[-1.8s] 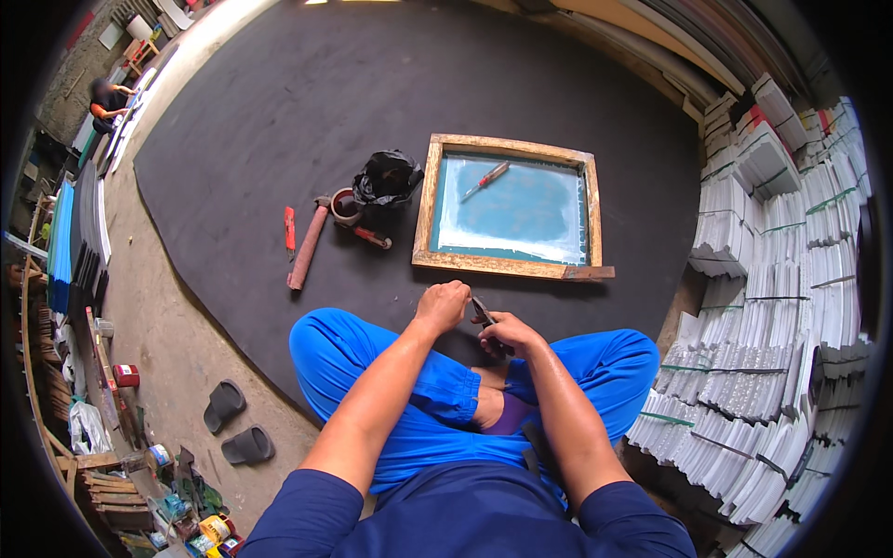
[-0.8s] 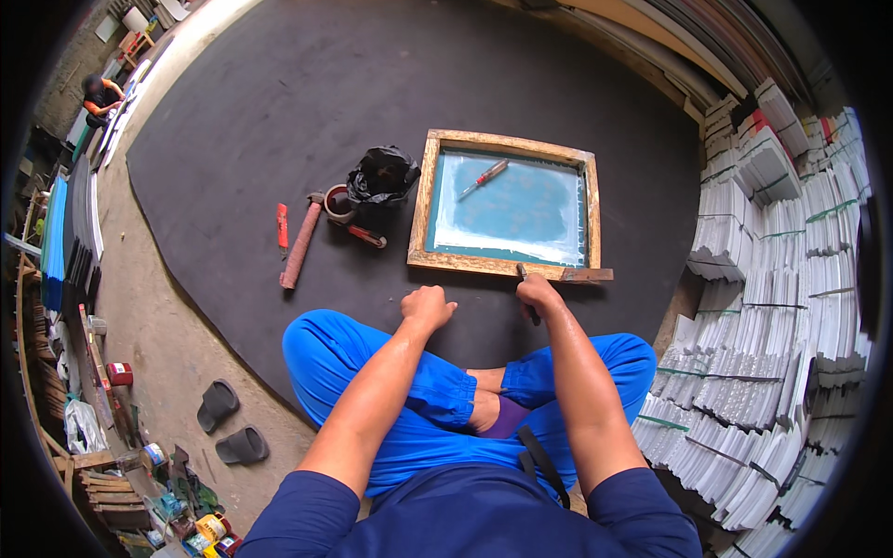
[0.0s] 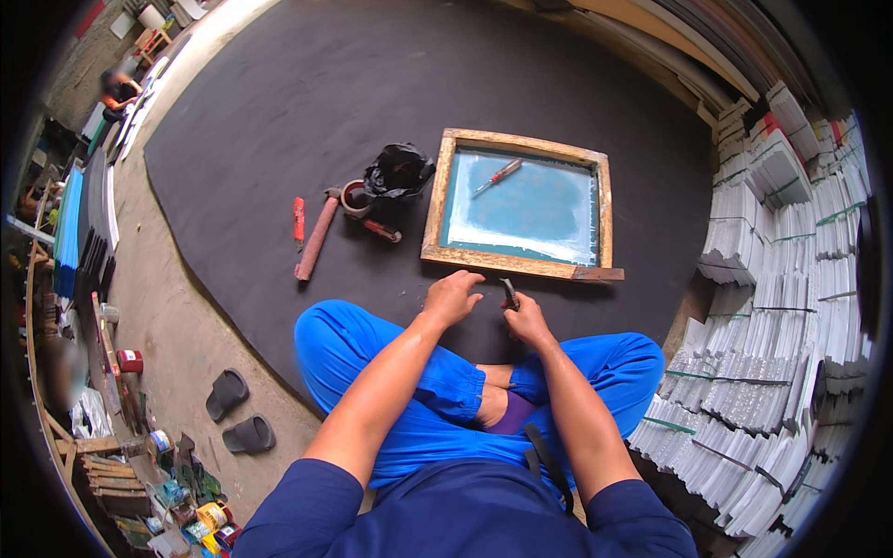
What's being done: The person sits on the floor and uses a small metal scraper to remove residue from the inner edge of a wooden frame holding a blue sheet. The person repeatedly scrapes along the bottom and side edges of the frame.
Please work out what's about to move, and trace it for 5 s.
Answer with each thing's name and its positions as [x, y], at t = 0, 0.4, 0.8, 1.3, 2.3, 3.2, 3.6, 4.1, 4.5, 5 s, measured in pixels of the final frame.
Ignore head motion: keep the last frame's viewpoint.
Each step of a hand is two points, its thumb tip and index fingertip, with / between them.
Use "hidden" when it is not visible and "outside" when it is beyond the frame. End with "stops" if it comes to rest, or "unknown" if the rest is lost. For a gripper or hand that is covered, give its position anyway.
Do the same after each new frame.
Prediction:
dark metal pliers: [511, 297] [474, 312] [515, 294] [537, 284] [488, 311] [530, 286] [531, 285] [529, 284] [513, 293] [483, 320]
left hand: [482, 295]/[482, 280] [458, 294]/[458, 291] [447, 309]/[434, 297] [463, 307]/[444, 299] [473, 303]/[470, 292] [462, 310]/[443, 299] [470, 307]/[450, 300] [476, 304]/[458, 304] [475, 298]/[465, 294] [462, 294]/[459, 292]
right hand: [511, 310]/[507, 305] [471, 327]/[464, 318] [507, 304]/[508, 301] [534, 290]/[534, 297] [485, 321]/[483, 322] [523, 292]/[527, 299] [529, 293]/[527, 300] [528, 292]/[528, 292] [505, 302]/[502, 303] [477, 331]/[475, 323]

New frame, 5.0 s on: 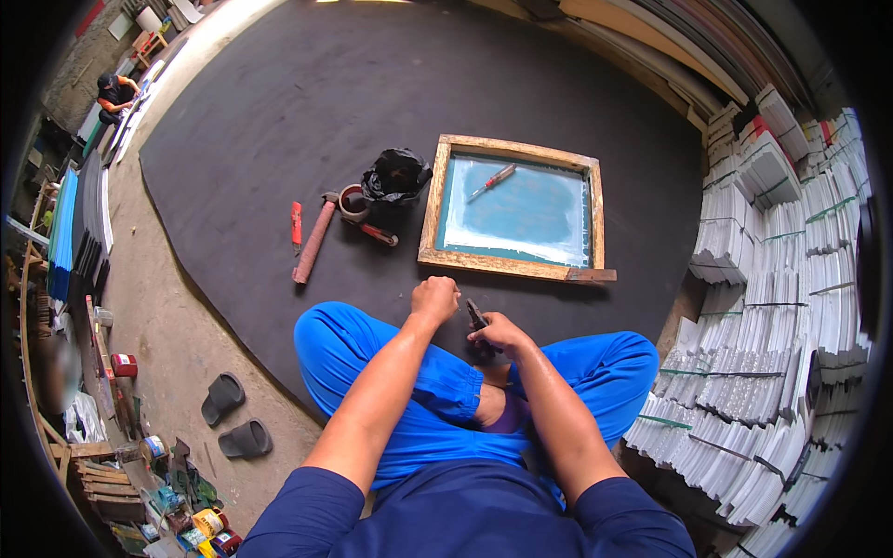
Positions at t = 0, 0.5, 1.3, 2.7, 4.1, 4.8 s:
dark metal pliers: [477, 322] [521, 292] [520, 285] [481, 313] [517, 284] [517, 288]
left hand: [456, 297]/[453, 295] [432, 308]/[430, 303] [463, 306]/[441, 305] [433, 301]/[432, 299] [471, 300]/[458, 293] [469, 296]/[456, 292]
right hand: [472, 334]/[469, 326] [511, 296]/[511, 289] [517, 292]/[515, 293] [473, 321]/[471, 311] [519, 293]/[520, 292] [510, 299]/[506, 293]

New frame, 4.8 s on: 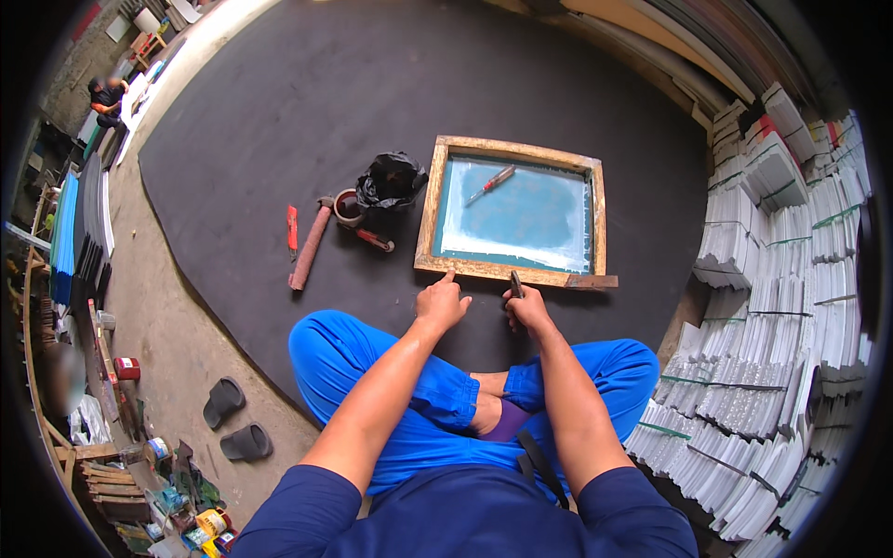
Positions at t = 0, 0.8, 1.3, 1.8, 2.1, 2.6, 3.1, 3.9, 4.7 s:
dark metal pliers: [518, 293] [515, 298] [519, 300] [497, 307] [466, 319] [448, 324] [514, 296] [519, 286] [475, 324]
left hand: [469, 301]/[455, 297] [469, 302]/[458, 298] [469, 302]/[457, 290] [463, 300]/[459, 284] [448, 306]/[453, 287] [427, 303]/[428, 299] [436, 301]/[442, 290] [451, 310]/[455, 303] [454, 300]/[451, 298]
right hand: [510, 304]/[507, 298] [505, 307]/[503, 299] [509, 306]/[505, 298] [490, 321]/[483, 310] [463, 331]/[456, 324] [446, 335]/[442, 329] [503, 305]/[505, 306] [515, 296]/[515, 294] [469, 333]/[463, 326]

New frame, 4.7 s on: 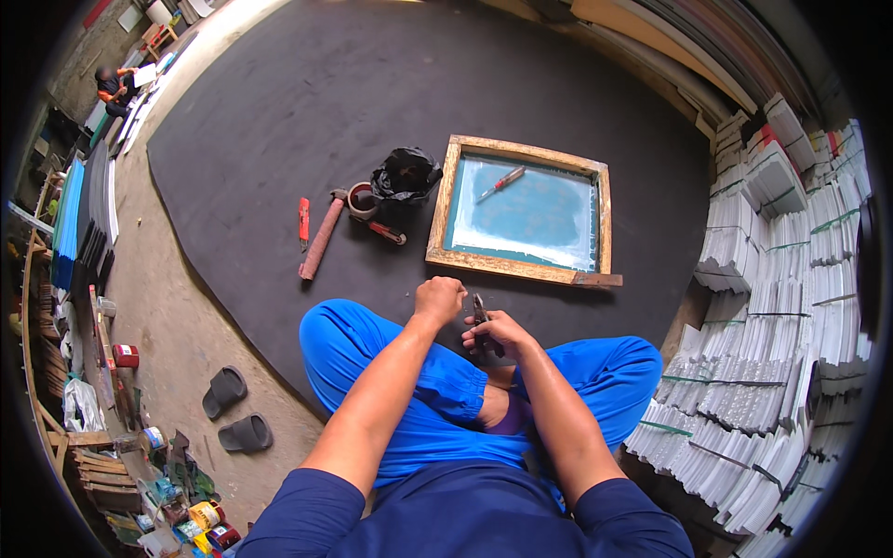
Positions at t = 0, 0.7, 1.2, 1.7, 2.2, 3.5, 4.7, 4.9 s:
dark metal pliers: [481, 319] [515, 289] [517, 287] [493, 302] [474, 321] [517, 286] stops
left hand: [462, 295]/[459, 293] [465, 300]/[459, 286] [471, 306]/[464, 294] [473, 297]/[473, 286] [458, 300]/[455, 296] [472, 302]/[459, 295] [476, 291]/[469, 280] [479, 282]/[482, 260]
right hand: [475, 328]/[470, 321] [506, 297]/[507, 300] [517, 296]/[516, 299] [485, 313]/[484, 316] [468, 335]/[463, 325] [513, 294]/[511, 296] [511, 304]/[508, 296] [509, 305]/[506, 297]

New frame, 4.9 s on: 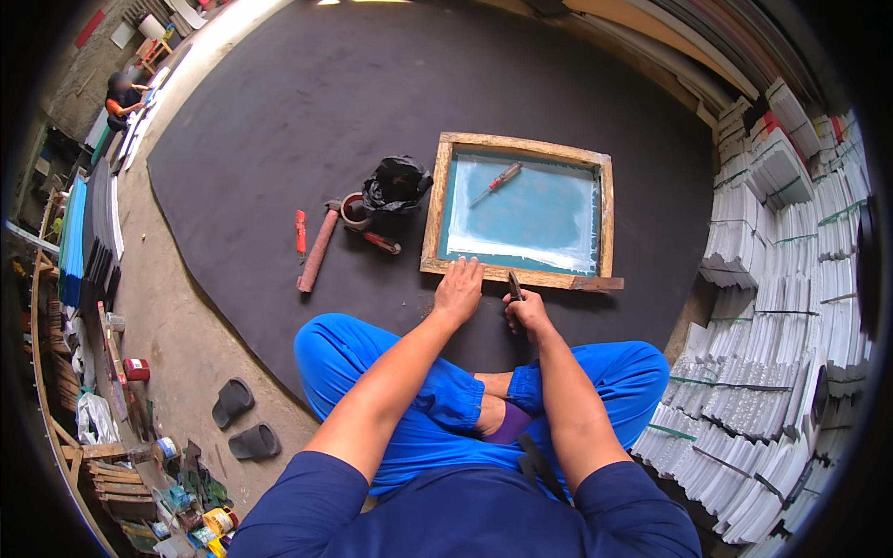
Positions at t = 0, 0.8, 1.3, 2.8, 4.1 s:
dark metal pliers: [515, 293] [502, 303] [464, 325] [521, 288] [508, 299]
left hand: [477, 288]/[479, 265] [479, 290]/[481, 270] [443, 302]/[442, 298] [468, 310]/[458, 296] [445, 322]/[431, 310]
right hand: [508, 310]/[506, 301] [496, 321]/[492, 311] [459, 335]/[454, 327] [518, 298]/[519, 298] [496, 303]/[499, 309]

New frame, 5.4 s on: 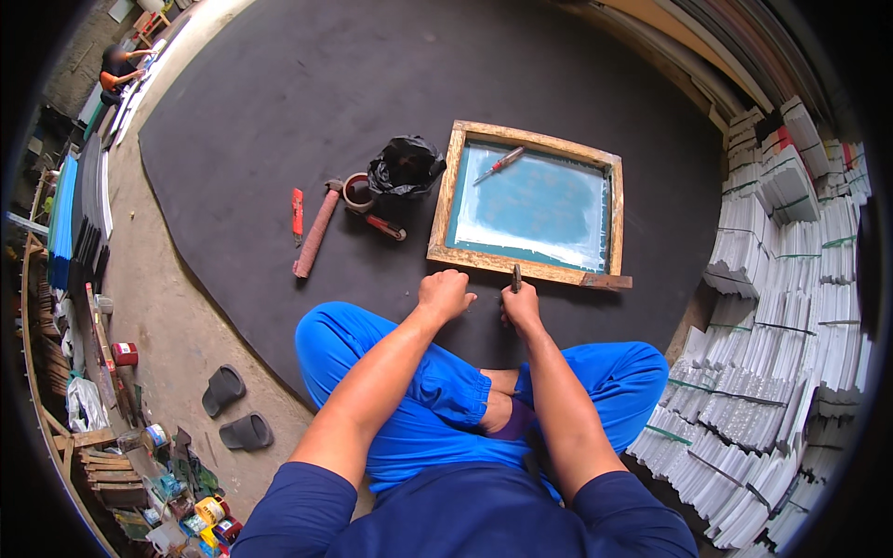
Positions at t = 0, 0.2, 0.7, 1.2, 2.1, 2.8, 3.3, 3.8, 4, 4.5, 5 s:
dark metal pliers: [516, 285] [493, 300] [477, 320] [511, 285] [501, 299] [513, 289] [514, 279] [515, 283] [515, 286] [476, 315] [509, 284]
left hand: [473, 297]/[461, 287] [474, 293]/[470, 284] [458, 294]/[454, 291] [453, 301]/[439, 291] [473, 290]/[465, 280] [437, 299]/[436, 294] [457, 310]/[442, 296] [466, 310]/[448, 299] [465, 303]/[454, 293] [457, 293]/[454, 291] [449, 310]/[436, 296]
right hand: [508, 292]/[504, 295] [487, 308]/[486, 310] [470, 330]/[466, 320] [500, 287]/[502, 291] [492, 316]/[489, 306] [497, 289]/[498, 288] [502, 281]/[503, 284] [504, 295]/[501, 290] [500, 299]/[498, 290] [469, 325]/[465, 315] [497, 286]/[500, 284]

